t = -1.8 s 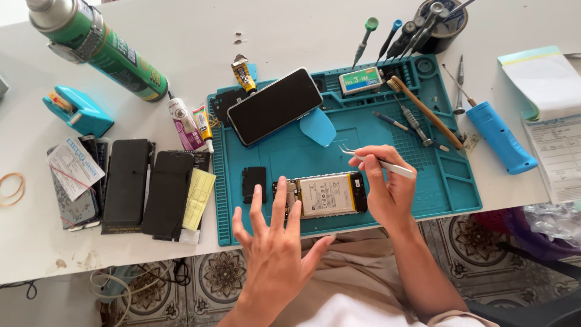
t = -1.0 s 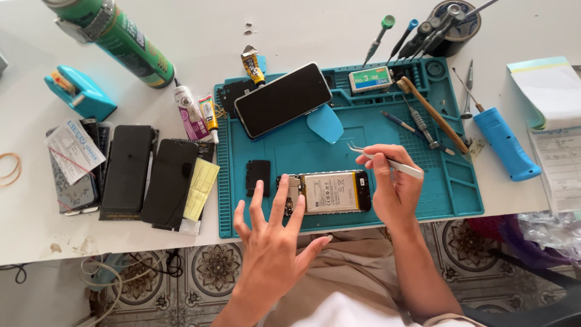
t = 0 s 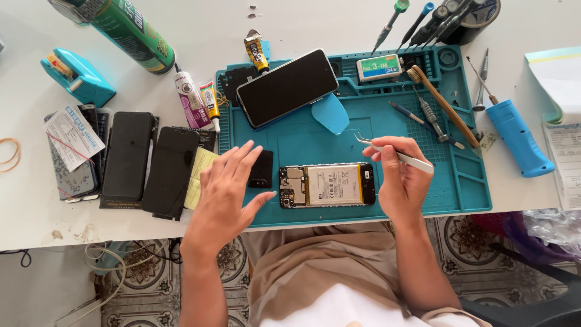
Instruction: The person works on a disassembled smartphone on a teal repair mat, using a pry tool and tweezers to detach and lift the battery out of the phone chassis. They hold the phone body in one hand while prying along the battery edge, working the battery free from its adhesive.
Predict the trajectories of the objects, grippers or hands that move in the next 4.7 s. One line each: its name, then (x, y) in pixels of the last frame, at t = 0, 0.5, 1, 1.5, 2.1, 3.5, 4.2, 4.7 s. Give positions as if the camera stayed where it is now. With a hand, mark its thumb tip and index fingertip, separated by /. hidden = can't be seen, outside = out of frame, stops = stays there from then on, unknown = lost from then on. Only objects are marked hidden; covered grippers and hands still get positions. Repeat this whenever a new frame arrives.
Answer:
small black motherboard cover: (261, 169) (257, 172) (295, 183) (295, 184) (295, 185) (296, 183) (298, 187) (299, 180)
left hand: (271, 193)/(258, 149) (271, 188)/(250, 160) (294, 182)/(290, 164) (290, 174)/(296, 160) (294, 177)/(297, 164) (306, 194)/(304, 173) (308, 207)/(305, 172) (314, 215)/(305, 190)

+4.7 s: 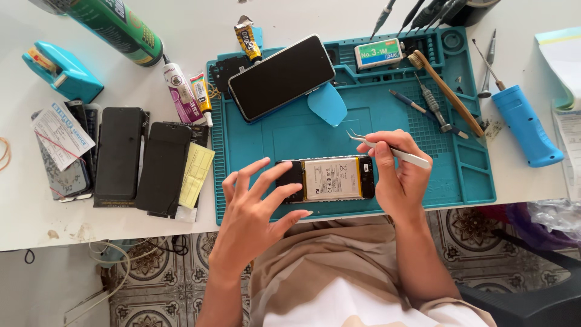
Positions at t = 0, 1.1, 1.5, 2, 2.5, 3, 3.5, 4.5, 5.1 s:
curved metal tweezers: (390, 151) (376, 143) (377, 143) (378, 142) (377, 143) (376, 144) (373, 152) (382, 154) (403, 154)
left hand: (306, 215)/(295, 189) (310, 197)/(291, 191) (307, 194)/(291, 189) (306, 192)/(291, 189) (306, 191)/(293, 189) (307, 191)/(292, 186) (343, 183)/(329, 143) (348, 186)/(332, 142) (378, 202)/(367, 165)
right hand: (380, 141)/(371, 139) (365, 143)/(363, 134) (366, 142)/(365, 134) (368, 141)/(366, 133) (368, 142)/(365, 133) (367, 142)/(363, 134) (365, 152)/(360, 143) (373, 153)/(369, 143) (395, 155)/(392, 148)

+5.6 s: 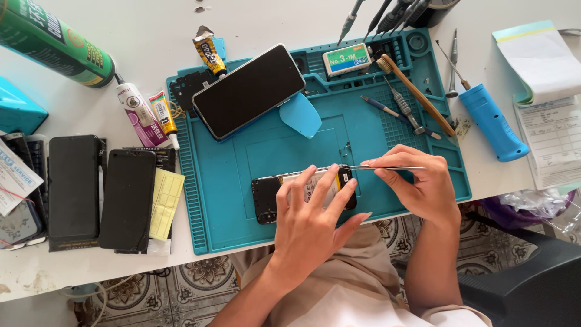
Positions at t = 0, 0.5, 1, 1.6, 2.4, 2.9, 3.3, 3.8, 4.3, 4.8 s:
opened smartphone with exposed battery: (305, 193) (305, 193) (305, 193) (305, 193) (305, 193) (305, 193) (305, 193) (314, 194) (317, 195) (319, 192)
curved metal tweezers: (385, 167) (390, 166) (386, 170) (383, 168) (380, 159) (381, 160) (382, 162) (395, 160) (391, 167) (396, 171)
left hand: (363, 215)/(350, 183) (363, 212)/(352, 182) (363, 211)/(352, 180) (361, 219)/(350, 186) (361, 217)/(351, 186) (363, 215)/(353, 185) (364, 220)/(349, 180) (333, 224)/(301, 176) (336, 222)/(304, 180) (337, 222)/(309, 191)
right hand: (377, 170)/(372, 161) (380, 166)/(374, 163) (372, 168)/(368, 165) (370, 168)/(366, 166) (370, 158)/(363, 153) (373, 158)/(365, 152) (373, 160)/(366, 154) (384, 159)/(377, 154) (379, 165)/(374, 158) (387, 167)/(382, 163)

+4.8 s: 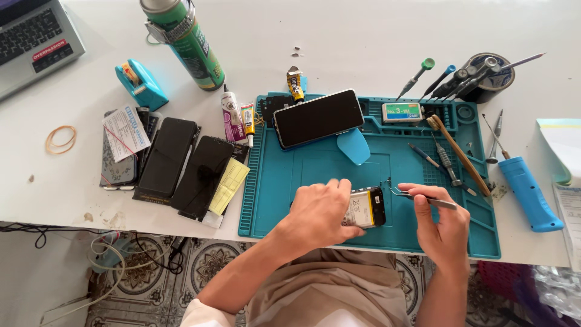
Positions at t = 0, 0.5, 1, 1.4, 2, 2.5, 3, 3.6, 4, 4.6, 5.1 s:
opened smartphone with exposed battery: (348, 208) (353, 211) (345, 184) (318, 201) (306, 200) (309, 203) (308, 201) stops
curved metal tweezers: (425, 199) (425, 203) (436, 197) (403, 205) (429, 190) (418, 188) (424, 188) (433, 189) stops
small black motherboard cover: hidden (315, 243) (303, 180) (274, 198) (265, 194) (269, 192) (270, 189) stops
left hand: (360, 236)/(340, 201) (376, 219)/(349, 179) (263, 240)/(311, 155) (346, 242)/(317, 168) (336, 234)/(310, 170) (336, 240)/(317, 173) (336, 236)/(319, 171) (335, 232)/(316, 169) (338, 231)/(317, 169) stops
right hand: (416, 192)/(413, 191) (390, 205)/(412, 219) (395, 198)/(410, 214) (363, 209)/(387, 218) (440, 183)/(426, 185) (410, 184)/(413, 184) (414, 182)/(415, 182) (424, 180)/(423, 184) (427, 179)/(425, 181) (423, 183)/(421, 186) (423, 184)/(421, 184)

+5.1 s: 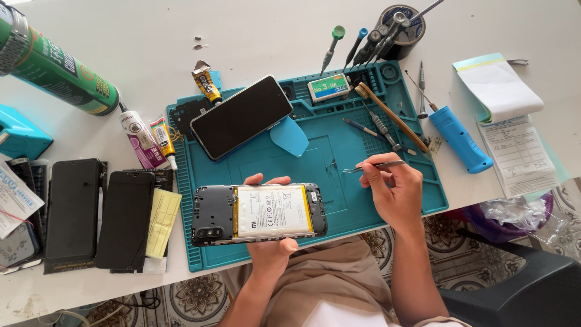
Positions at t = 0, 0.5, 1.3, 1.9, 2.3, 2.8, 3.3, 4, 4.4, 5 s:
opened smartphone with exposed battery: (260, 213) (261, 215) (262, 212) (266, 204) (265, 199) (269, 198) stops
curved metal tweezers: (374, 166) (376, 168) (371, 169) (371, 192) stops
small black motherboard cover: (213, 215) (215, 216) (217, 213) (224, 219) (227, 217) (232, 214) stops
left hand: (296, 248)/(258, 179) (298, 247)/(260, 180) (299, 244)/(262, 178) (307, 228)/(257, 172) (305, 211)/(255, 170) (308, 206)/(263, 168) stops
right hand: (366, 164)/(365, 163) (366, 166)/(365, 165) (361, 168)/(360, 165) (369, 193)/(362, 189) (375, 189)/(367, 184) (373, 189)/(367, 184) (369, 190)/(364, 185) (374, 193)/(368, 187) (370, 191)/(364, 186) (367, 189)/(362, 184)

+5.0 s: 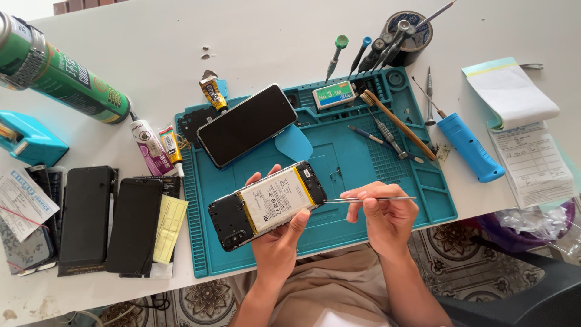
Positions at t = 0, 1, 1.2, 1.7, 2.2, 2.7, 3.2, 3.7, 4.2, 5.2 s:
curved metal tweezers: (370, 200) (370, 201) (369, 202) (370, 202) (370, 186) (366, 184) (371, 192) (371, 206) (375, 201) (376, 205)
right hand: (368, 200)/(364, 194) (368, 202)/(364, 197) (367, 202)/(363, 197) (369, 202)/(366, 198) (358, 182)/(362, 179) (351, 182)/(352, 178) (358, 191)/(358, 188) (357, 208)/(358, 204) (367, 202)/(368, 196) (360, 209)/(359, 205)

